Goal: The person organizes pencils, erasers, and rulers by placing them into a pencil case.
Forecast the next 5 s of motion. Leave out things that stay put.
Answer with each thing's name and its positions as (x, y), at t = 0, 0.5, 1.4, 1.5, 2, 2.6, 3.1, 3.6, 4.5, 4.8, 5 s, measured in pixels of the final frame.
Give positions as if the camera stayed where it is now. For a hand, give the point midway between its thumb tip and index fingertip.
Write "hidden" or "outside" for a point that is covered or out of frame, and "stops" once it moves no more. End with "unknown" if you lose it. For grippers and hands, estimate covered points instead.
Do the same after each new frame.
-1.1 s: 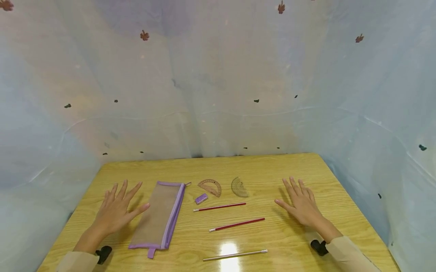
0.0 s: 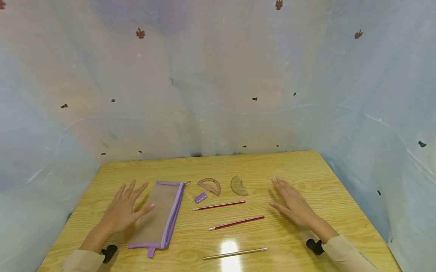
left hand: (146, 194) (151, 195) (161, 200) (162, 201) (168, 204) (172, 207) (171, 210) (171, 212) stops
right hand: (270, 192) (263, 198) (256, 211) (255, 211) (252, 215) (252, 218) (251, 219) stops

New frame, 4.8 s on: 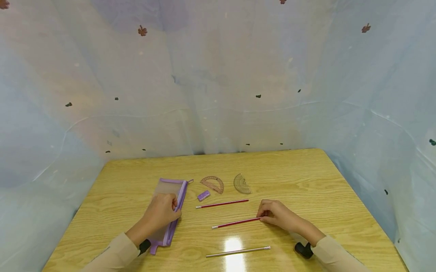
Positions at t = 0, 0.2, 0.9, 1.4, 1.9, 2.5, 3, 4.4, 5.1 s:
red pencil: (240, 222) (240, 222) (240, 223) (241, 222) (241, 221) (241, 221) (240, 220) (233, 210) (228, 207)
right hand: (256, 220) (256, 220) (256, 220) (257, 217) (255, 217) (256, 217) (255, 216) (250, 209) (245, 206)

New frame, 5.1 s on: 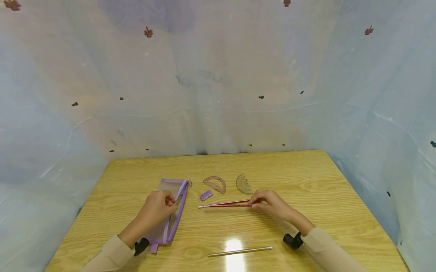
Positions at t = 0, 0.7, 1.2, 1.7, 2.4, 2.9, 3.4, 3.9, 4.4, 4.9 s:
red pencil: (230, 206) (224, 202) (220, 201) (214, 200) (205, 198) (198, 195) (195, 193) (192, 190) stops
right hand: (247, 206) (241, 202) (236, 201) (229, 201) (221, 198) (216, 196) (212, 196) (209, 194) (206, 192) (203, 192)

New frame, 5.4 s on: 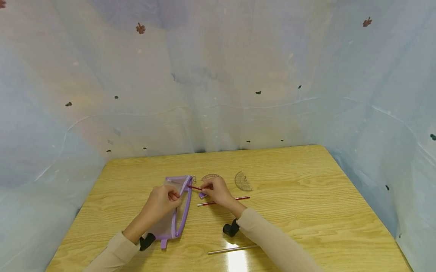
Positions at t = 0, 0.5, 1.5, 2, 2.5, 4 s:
red pencil: (189, 187) (189, 186) (187, 186) (186, 187) (183, 189) (178, 194)
right hand: (199, 190) (196, 190) (194, 192) (193, 195) (190, 197) (182, 203)

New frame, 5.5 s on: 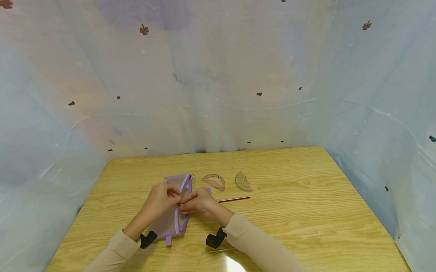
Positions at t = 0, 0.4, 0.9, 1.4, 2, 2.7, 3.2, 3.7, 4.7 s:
right hand: (177, 207) (178, 207) (181, 205) (184, 202) (190, 197) (201, 191) (210, 188) (216, 188) (230, 187)

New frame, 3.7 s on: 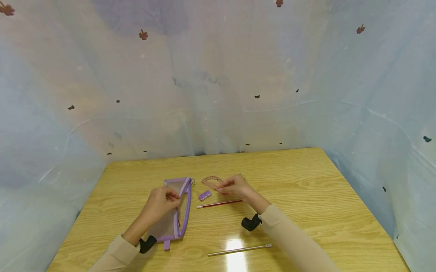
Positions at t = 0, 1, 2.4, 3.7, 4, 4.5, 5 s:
right hand: (216, 190) (230, 189) (235, 196) (235, 203) stops

